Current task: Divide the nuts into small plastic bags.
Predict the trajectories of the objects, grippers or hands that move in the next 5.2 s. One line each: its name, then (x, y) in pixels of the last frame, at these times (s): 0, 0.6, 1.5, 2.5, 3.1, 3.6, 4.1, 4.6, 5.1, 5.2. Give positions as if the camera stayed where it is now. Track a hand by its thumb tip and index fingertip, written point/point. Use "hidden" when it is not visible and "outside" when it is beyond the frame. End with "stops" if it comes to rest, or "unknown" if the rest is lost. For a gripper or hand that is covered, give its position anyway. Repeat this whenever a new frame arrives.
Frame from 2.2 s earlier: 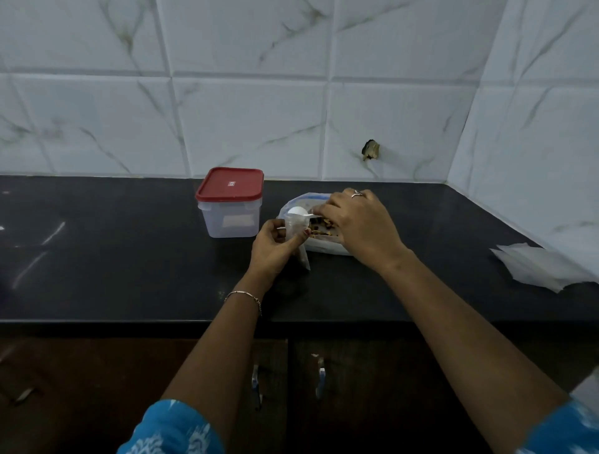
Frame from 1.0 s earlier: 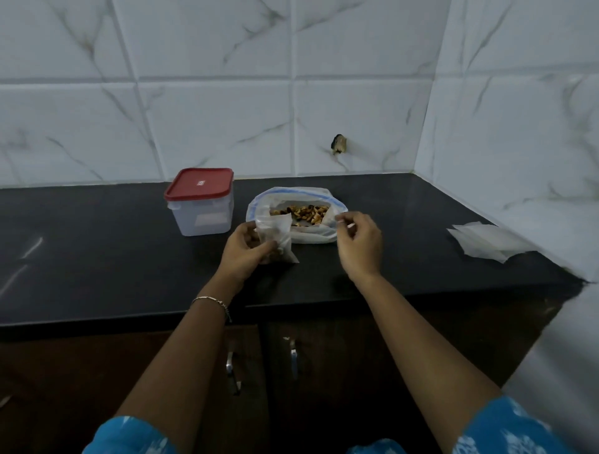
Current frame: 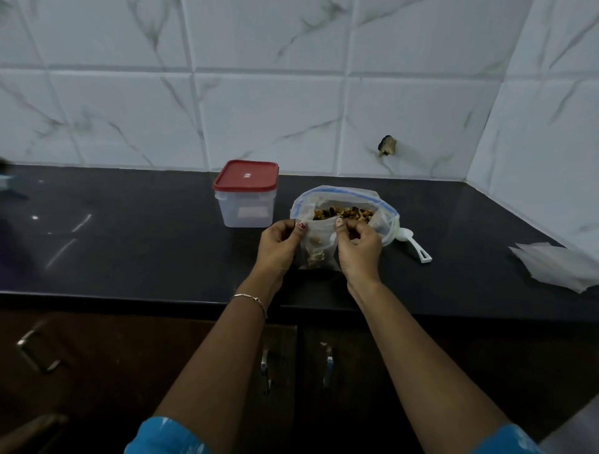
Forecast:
small clear plastic bag: (319, 244) (322, 246) (320, 247) (236, 239) (232, 241) stops
small clear plastic bag: hidden hidden hidden hidden hidden hidden (567, 255) (588, 225) (419, 216) (393, 225)
left hand: (304, 224)/(306, 226) (312, 228)/(313, 229) (314, 231)/(311, 232) (217, 219)/(215, 222) (283, 222)/(273, 217) (437, 258)/(437, 258) (457, 254)/(458, 254) (449, 242)/(444, 240) (388, 217)/(396, 217) (365, 220)/(371, 223)
right hand: (340, 217)/(338, 222) (337, 220)/(334, 221) (326, 225)/(327, 226) (262, 224)/(259, 221) (362, 227)/(358, 220) (530, 274)/(564, 254) (568, 269)/(569, 268) outside (450, 206)/(444, 206) (419, 210)/(413, 211)

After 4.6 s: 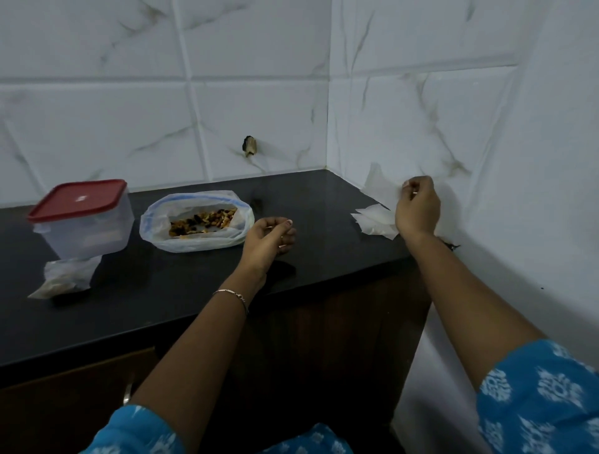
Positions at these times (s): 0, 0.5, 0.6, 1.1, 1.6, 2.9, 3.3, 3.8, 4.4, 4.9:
white plastic measuring spoon: (268, 232) (268, 232) (268, 232) (268, 232) (268, 232) (268, 232) (268, 232) (268, 232) (268, 232) (272, 220)
small clear plastic bag: (384, 187) (253, 206) (228, 219) (166, 240) (168, 242) (163, 254) (170, 256) (155, 246) (154, 239) (138, 245)
left hand: (289, 223)/(287, 222) (216, 213)/(225, 211) (193, 220)/(201, 222) (142, 243)/(147, 246) (154, 250)/(158, 254) (143, 255)/(144, 260) (151, 253)/(150, 259) (171, 271)/(137, 216) (172, 239)/(156, 228) (151, 236)/(141, 235)
right hand: (411, 185)/(408, 185) (276, 192)/(271, 193) (251, 200)/(247, 203) (189, 231)/(193, 223) (163, 256)/(162, 253) (183, 257)/(178, 249) (169, 236)/(179, 247) (157, 266)/(155, 238) (268, 228)/(280, 218) (285, 223)/(285, 224)

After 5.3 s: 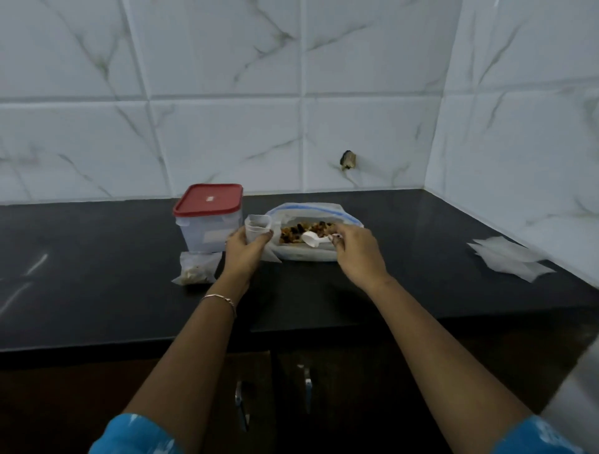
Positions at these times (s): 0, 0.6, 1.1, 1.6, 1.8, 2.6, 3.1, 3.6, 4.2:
white plastic measuring spoon: (320, 240) (292, 223) (294, 225) (300, 234) (298, 234) (298, 227) (303, 221) (289, 231) (278, 218)
small clear plastic bag: (260, 235) (268, 237) (271, 238) (275, 237) (276, 235) (274, 234) (274, 243) (272, 246) (265, 242)
left hand: (271, 231)/(266, 226) (275, 233)/(271, 233) (281, 235)/(271, 234) (284, 234)/(280, 229) (282, 235)/(281, 226) (288, 232)/(274, 218) (291, 248)/(269, 236) (290, 245)/(268, 237) (289, 237)/(269, 232)
right hand: (335, 235)/(327, 229) (301, 227)/(294, 225) (304, 232)/(296, 228) (314, 234)/(305, 231) (313, 234)/(302, 229) (316, 234)/(305, 234) (325, 229)/(313, 225) (310, 228)/(295, 227) (310, 214)/(297, 211)

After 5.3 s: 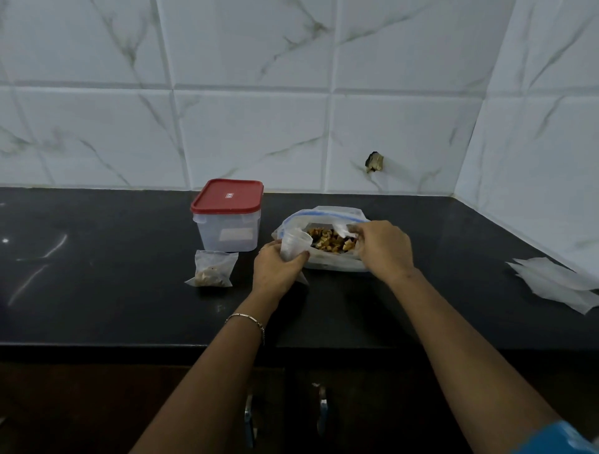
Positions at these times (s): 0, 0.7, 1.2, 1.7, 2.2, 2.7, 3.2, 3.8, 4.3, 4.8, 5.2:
white plastic measuring spoon: (346, 232) (343, 237) (330, 249) (330, 249) (335, 239) (324, 229) (306, 238) (357, 242) (367, 258) (376, 266) (376, 266)
small clear plastic bag: (295, 250) (297, 251) (300, 253) (302, 257) (296, 251) (293, 255) (293, 254) (291, 251) (294, 251) (298, 260) (295, 276)
left hand: (306, 253)/(293, 243) (307, 254)/(294, 244) (311, 256)/(302, 246) (314, 261)/(308, 248) (320, 256)/(301, 241) (315, 257)/(298, 248) (314, 250)/(300, 245) (313, 248)/(297, 238) (315, 248)/(299, 238) (319, 275)/(294, 251) (310, 296)/(292, 262)
right hand: (358, 233)/(350, 223) (354, 239)/(346, 231) (347, 251)/(336, 249) (330, 247)/(331, 249) (352, 244)/(342, 242) (350, 237)/(338, 237) (324, 230)/(308, 228) (375, 241)/(365, 237) (382, 255)/(385, 252) (305, 256)/(310, 255) (307, 255)/(308, 252)

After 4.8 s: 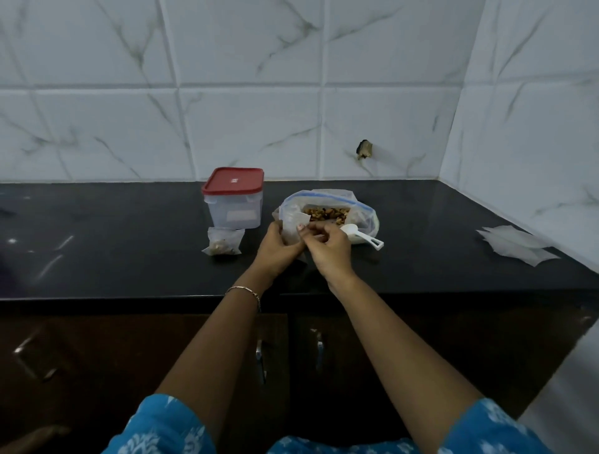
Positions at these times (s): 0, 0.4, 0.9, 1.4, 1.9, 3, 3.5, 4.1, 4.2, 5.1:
small clear plastic bag: (295, 229) (293, 241) (295, 245) (293, 246) (292, 247) (295, 253) (284, 251) (228, 244) (229, 243) (223, 241)
left hand: (313, 240)/(292, 223) (306, 257)/(291, 232) (287, 230)/(286, 229) (277, 227)/(282, 230) (276, 225)/(280, 229) (292, 234)/(293, 235) (273, 232)/(273, 235) (205, 228)/(205, 235) (206, 226)/(206, 233) (345, 215)/(344, 220)
right hand: (300, 225)/(305, 225) (302, 222)/(303, 222) (309, 225)/(308, 224) (309, 225)/(308, 226) (306, 225)/(304, 225) (295, 233)/(293, 233) (291, 227)/(291, 230) (238, 222)/(238, 225) (238, 221)/(240, 224) (440, 220)/(434, 212)

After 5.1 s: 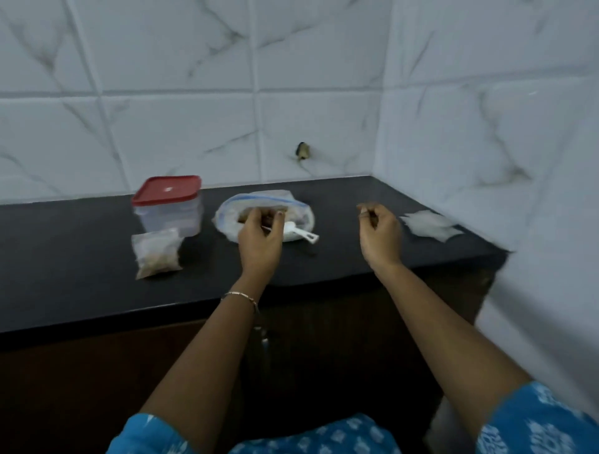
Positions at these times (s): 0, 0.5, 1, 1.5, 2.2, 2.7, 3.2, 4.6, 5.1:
small clear plastic bag: hidden (437, 222) (435, 214) (442, 196) (295, 229) (224, 232) (227, 239) (235, 232) (232, 238)
left hand: (277, 213)/(277, 217) (391, 238)/(390, 241) (379, 232)/(381, 235) (381, 232)/(380, 231) (272, 223)/(278, 226) (216, 236)/(214, 238) (220, 237)/(223, 243) (222, 240)/(225, 242) (211, 239)/(210, 241)
right hand: (363, 209)/(358, 203) (450, 230)/(457, 217) (443, 226)/(440, 228) (471, 181)/(465, 183) (322, 210)/(318, 216) (235, 233)/(239, 220) (219, 245)/(223, 239) (226, 243)/(226, 240) (235, 241)/(234, 239)

